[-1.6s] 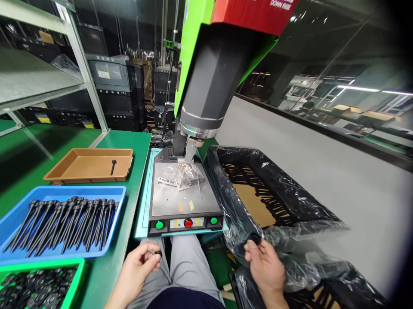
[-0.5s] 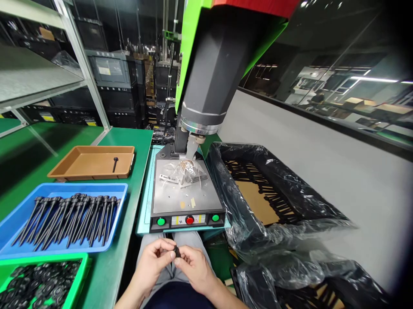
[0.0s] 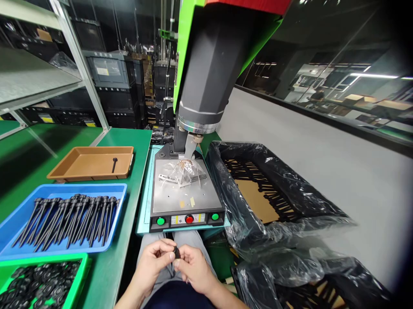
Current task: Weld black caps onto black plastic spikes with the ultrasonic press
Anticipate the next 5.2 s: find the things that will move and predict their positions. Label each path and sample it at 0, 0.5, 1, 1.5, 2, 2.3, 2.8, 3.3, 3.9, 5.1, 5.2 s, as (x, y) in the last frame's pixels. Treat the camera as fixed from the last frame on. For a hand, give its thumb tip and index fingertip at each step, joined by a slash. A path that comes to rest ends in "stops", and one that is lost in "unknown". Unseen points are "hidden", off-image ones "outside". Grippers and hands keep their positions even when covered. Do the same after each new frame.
black plastic spike: (177, 256) (177, 257) (183, 251) (205, 228) (201, 188) (207, 180) (223, 149) (235, 162) (241, 174) (192, 170) (193, 168)
round black cap: (176, 251) (177, 253) (184, 246) (204, 210) (204, 177) (210, 169) (222, 147) (232, 155) (236, 167) (190, 168) (191, 166)
clear plastic film: (185, 173) (185, 173) (185, 173) (185, 173) (185, 173) (184, 172) (188, 171) (199, 170) (197, 175) (186, 172) (187, 170)
left hand: (174, 254)/(172, 254) (174, 254)/(174, 255) (180, 249)/(184, 246) (181, 223)/(180, 215) (173, 192)/(177, 190) (171, 192)/(169, 190) (185, 193)/(176, 183) (206, 201)/(195, 186) (193, 189)/(187, 179) (192, 182)/(182, 168) (192, 181)/(183, 167)
right hand: (173, 260)/(177, 263) (173, 262)/(177, 264) (180, 252)/(184, 256) (199, 210)/(199, 212) (204, 173)/(202, 173) (205, 165)/(207, 165) (214, 149)/(216, 147) (225, 157)/(227, 155) (231, 167)/(232, 164) (190, 171)/(190, 166) (191, 168)/(190, 163)

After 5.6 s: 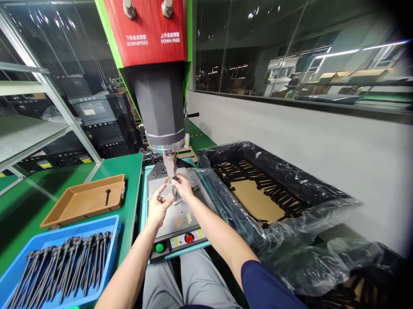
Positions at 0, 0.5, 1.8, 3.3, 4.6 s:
left hand: (175, 197)/(166, 185) (173, 196)/(164, 185) (168, 201)/(159, 189) (164, 211)/(162, 207) (142, 193)/(150, 188)
right hand: (173, 180)/(173, 176) (172, 178)/(172, 175) (193, 177)/(192, 176) stops

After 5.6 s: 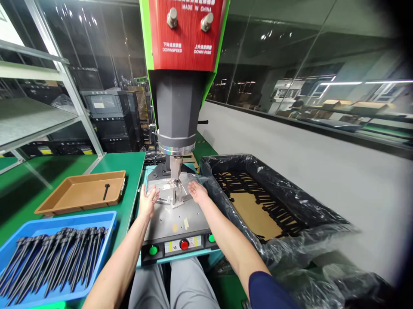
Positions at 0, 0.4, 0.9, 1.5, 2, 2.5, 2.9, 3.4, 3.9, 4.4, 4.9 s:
left hand: (155, 189)/(143, 184) (158, 189)/(145, 180) (155, 188)/(143, 181) (154, 189)/(150, 183) (157, 191)/(150, 182) (155, 191)/(142, 186) (152, 200)/(142, 199) (170, 202)/(165, 193) (177, 198)/(179, 197) (176, 200)/(178, 200) (168, 215)/(166, 215)
right hand: (193, 182)/(193, 181) (193, 182)/(192, 181) (194, 181)/(192, 183) (193, 180)/(191, 180) (194, 179)/(192, 180) (195, 180)/(194, 181) (198, 182)/(196, 184) (202, 195)/(205, 195) (207, 203)/(209, 201) (208, 207)/(211, 205) (215, 213)/(217, 209)

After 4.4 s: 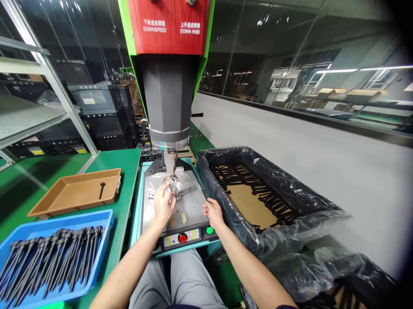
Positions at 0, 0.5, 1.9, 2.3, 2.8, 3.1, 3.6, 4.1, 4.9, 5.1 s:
black plastic spike: (172, 184) (172, 184) (172, 184) (172, 184) (172, 184) (172, 184) (172, 184) (171, 183) (182, 197) (181, 217)
round black cap: (172, 179) (172, 179) (172, 179) (172, 179) (172, 179) (172, 179) (172, 179) (171, 178) (184, 192) (188, 207)
left hand: (172, 196)/(174, 195) (165, 211)/(163, 211) (150, 240)/(141, 229) (151, 229)/(147, 221) (167, 195)/(171, 198) (168, 198)/(168, 197) (162, 198)/(160, 191) (164, 192)/(158, 182) (167, 199)/(161, 188) (166, 205)/(162, 198)
right hand: (205, 201)/(207, 199) (212, 207)/(214, 202) (210, 230)/(216, 214) (210, 229)/(216, 214) (210, 229)/(216, 214) (210, 229)/(216, 214) (194, 213)/(190, 209) (170, 182)/(170, 178) (182, 193)/(182, 190) (188, 208)/(188, 205)

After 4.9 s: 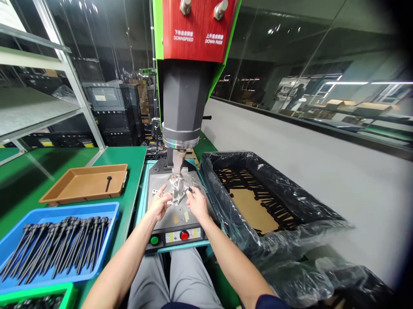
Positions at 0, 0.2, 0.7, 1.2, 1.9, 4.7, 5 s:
black plastic spike: (189, 194) (188, 212) (180, 224) (173, 232) hidden hidden hidden
round black cap: (190, 190) (194, 204) (183, 216) (172, 216) hidden hidden hidden
black plastic spike: hidden hidden hidden hidden hidden (311, 286) (209, 231)
round black cap: hidden hidden hidden hidden hidden (108, 247) (156, 232)
left hand: (173, 196)/(167, 185) (171, 202)/(167, 195) (180, 237)/(179, 233) (175, 238)/(176, 234) (77, 246)/(77, 244) (110, 253)/(114, 241) (157, 238)/(160, 229)
right hand: (188, 191)/(187, 188) (193, 205)/(192, 203) (183, 219)/(181, 214) (170, 230)/(171, 233) (161, 242)/(161, 240) (329, 286)/(313, 288) (213, 228)/(214, 227)

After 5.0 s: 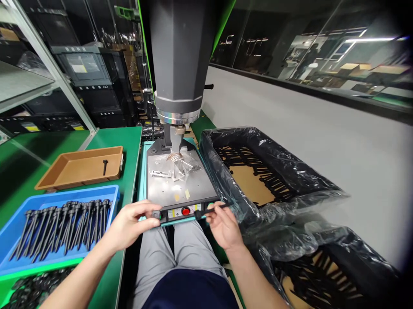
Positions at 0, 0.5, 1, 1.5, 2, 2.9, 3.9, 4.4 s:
black plastic spike: (211, 209) (191, 205) (187, 202) (186, 202) (189, 205) (188, 205) (211, 210) (199, 206)
round black cap: (157, 215) (178, 207) (177, 201) (176, 201) (179, 204) (179, 203) (208, 196) (193, 192)
left hand: (158, 220)/(161, 211) (181, 214)/(182, 201) (179, 206)/(179, 194) (179, 205)/(179, 195) (179, 209)/(180, 198) (181, 207)/(179, 198) (186, 178)/(193, 181) (178, 182)/(177, 181)
right hand: (216, 206)/(216, 205) (192, 200)/(194, 203) (188, 201)/(191, 201) (188, 201)/(191, 201) (190, 204)/(192, 204) (192, 203)/(194, 203) (210, 196)/(207, 194) (193, 190)/(191, 191)

